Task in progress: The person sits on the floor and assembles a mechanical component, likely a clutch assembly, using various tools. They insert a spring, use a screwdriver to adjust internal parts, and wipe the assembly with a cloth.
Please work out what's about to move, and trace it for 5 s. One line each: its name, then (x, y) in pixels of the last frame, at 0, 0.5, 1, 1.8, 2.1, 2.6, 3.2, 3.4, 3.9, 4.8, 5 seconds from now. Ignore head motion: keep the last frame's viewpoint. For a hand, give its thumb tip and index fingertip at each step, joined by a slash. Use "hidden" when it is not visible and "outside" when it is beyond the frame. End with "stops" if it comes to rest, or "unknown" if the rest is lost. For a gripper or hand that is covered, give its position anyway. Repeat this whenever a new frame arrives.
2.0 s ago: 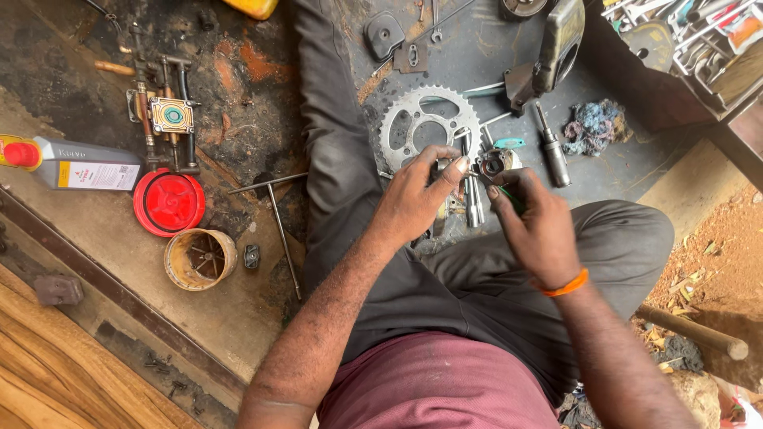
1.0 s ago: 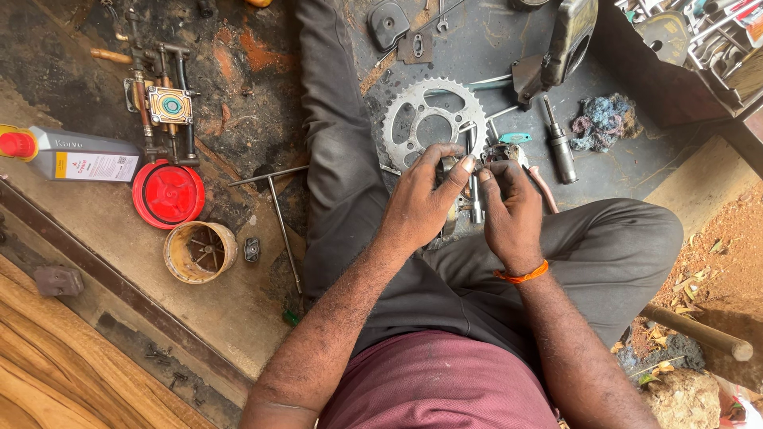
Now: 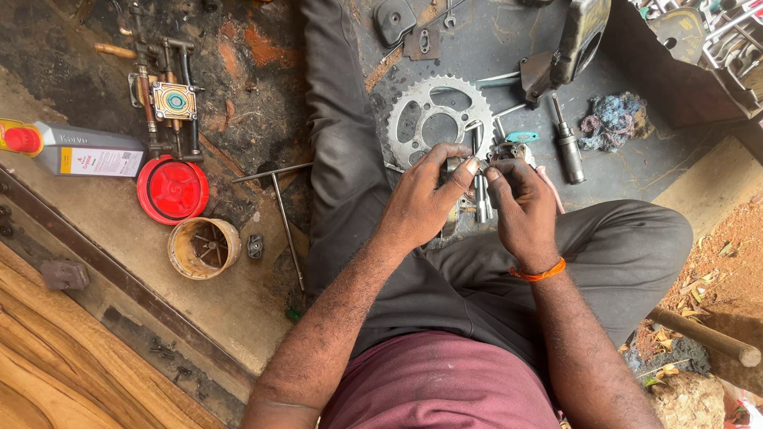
small green-handled screwdriver: (497, 174) (496, 174) (487, 180) (492, 174) (485, 179) (487, 190) (550, 178) (506, 181) (493, 185) (494, 190) (484, 209)
left hand: (473, 165)/(466, 158) (470, 164)/(466, 158) (464, 162)/(452, 161) (465, 164)/(450, 161) (469, 162)/(450, 156) (473, 169)/(456, 163) (473, 164)/(457, 162) (472, 159)/(458, 160) (475, 158)/(457, 155) stops
right hand: (490, 174)/(487, 173) (489, 175)/(485, 174) (481, 176)/(486, 178) (484, 174)/(491, 173) (476, 175)/(485, 175) (472, 195)/(484, 192) (537, 181)/(545, 174) (497, 187)/(505, 175) (474, 187)/(486, 182) (473, 194)/(483, 191) (469, 206)/(482, 205)

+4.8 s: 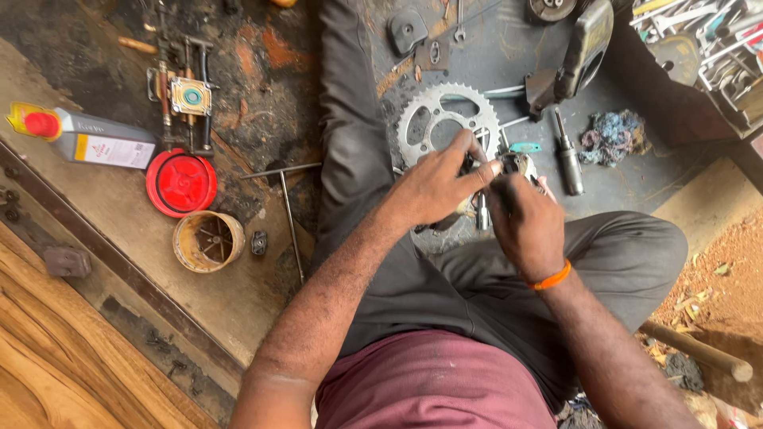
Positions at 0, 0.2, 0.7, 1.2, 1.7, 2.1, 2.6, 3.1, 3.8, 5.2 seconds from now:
small green-handled screwdriver: (503, 195) (493, 214) (492, 217) (491, 211) (493, 214) (490, 222) (491, 211) (492, 200) (495, 191) (492, 202)
left hand: (493, 166)/(473, 158) (494, 168)/(473, 159) (497, 166)/(477, 155) (493, 168)/(473, 158) (488, 159)/(470, 157) (480, 152)/(461, 149) (475, 154)/(460, 154) (483, 161)/(464, 159) (488, 162)/(468, 157) (495, 175)/(474, 161)
right hand: (483, 199)/(493, 196) (478, 210)/(491, 209) (475, 215)/(487, 210) (476, 214)/(490, 211) (477, 220)/(490, 214) (473, 216)/(489, 218) (488, 210)/(498, 207) (476, 200)/(488, 198) (478, 194)/(493, 190) (477, 206)/(490, 200)

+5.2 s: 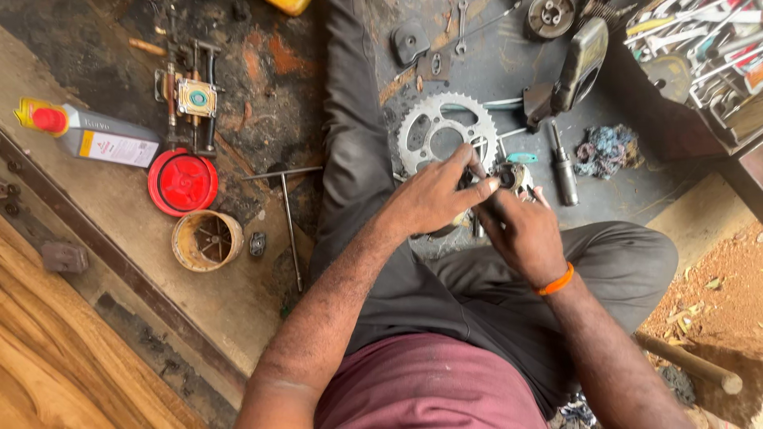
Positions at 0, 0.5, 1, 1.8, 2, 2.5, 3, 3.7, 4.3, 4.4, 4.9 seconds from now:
right hand: (477, 214)/(489, 209) (474, 221)/(486, 214) (474, 221)/(486, 215) (478, 224)/(496, 221) (479, 223)/(501, 223) (479, 224)/(503, 224) (481, 223)/(499, 221) (476, 230)/(494, 225) (479, 202)/(490, 200) (479, 205)/(490, 201) (478, 209)/(489, 204)

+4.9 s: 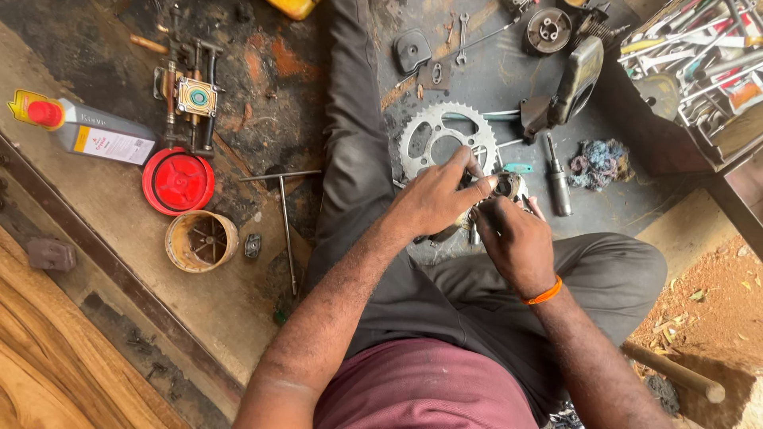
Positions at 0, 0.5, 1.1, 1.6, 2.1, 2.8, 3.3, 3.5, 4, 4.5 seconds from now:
right hand: (479, 216)/(489, 211) (479, 216)/(490, 213) (480, 217)/(490, 216) (487, 226)/(492, 222) (486, 228)/(491, 221) (481, 228)/(488, 221) (484, 230)/(492, 224) (482, 231)/(492, 228) stops

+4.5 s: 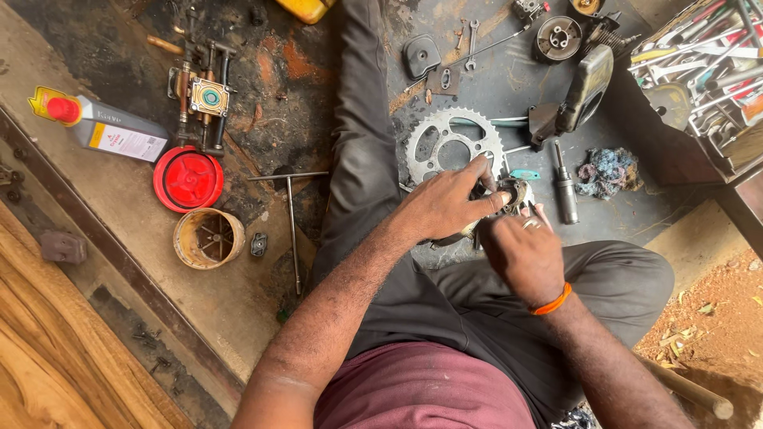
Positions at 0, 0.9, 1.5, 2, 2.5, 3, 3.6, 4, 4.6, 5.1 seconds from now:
metal engine crankcase housing: (467, 225) (459, 221) (448, 228) (458, 244) (462, 248) (471, 247) (495, 252) (514, 259) (517, 262) (509, 262)
small green-handled screwdriver: (490, 228) (532, 229) (615, 271) (679, 304) (549, 269) (544, 302) (554, 287) (552, 288) (544, 292) (536, 292)
left hand: (503, 199)/(483, 186) (496, 191)/(478, 184) (418, 170)/(443, 181) (419, 175)/(455, 191) (427, 185)/(457, 196) (437, 190)/(465, 198) (477, 243)/(491, 227) (505, 285)/(516, 248) (515, 304)/(526, 262) (514, 290)/(516, 257)
right hand: (492, 236)/(501, 233) (524, 220)/(527, 215) (629, 248)/(628, 252) (659, 291)/(675, 287) (543, 276)/(547, 255) (532, 290)/(534, 274) (540, 296)/(549, 280) (543, 294)/(550, 278) (532, 294)/(537, 280) (524, 297)/(526, 281)

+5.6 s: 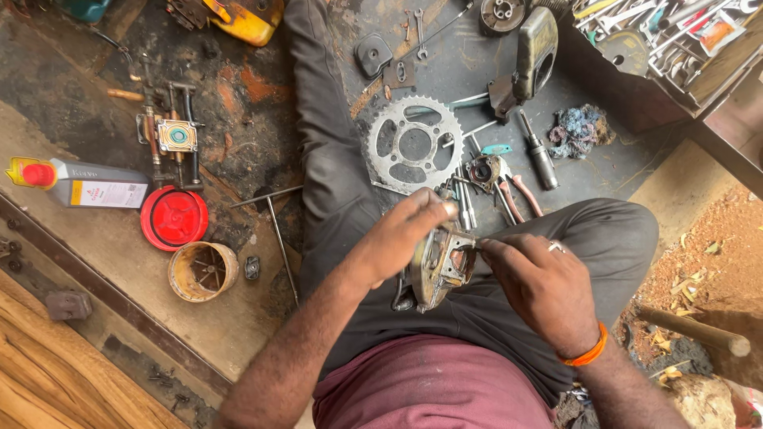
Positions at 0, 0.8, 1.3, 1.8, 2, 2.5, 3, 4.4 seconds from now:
metal engine crankcase housing: (440, 262) (442, 247) (438, 255) (449, 248) (444, 249) (433, 239) stops
small green-handled screwdriver: (482, 245) (490, 258) (490, 240) (484, 242) (482, 243) (475, 237) (472, 234) (468, 233)
left hand: (449, 211)/(452, 221) (463, 207)/(453, 208) (473, 223)/(454, 216) (475, 233)/(454, 217) (469, 226)/(454, 215) (459, 213)/(446, 203) (453, 201)/(441, 199) (451, 214)/(439, 201)
right hand: (493, 261)/(489, 244) (480, 263)/(487, 253) (479, 248)/(488, 234) (470, 247)/(474, 239) (473, 247)/(482, 239) (466, 241)/(477, 233) (463, 240)/(473, 233) (461, 238)/(466, 226)

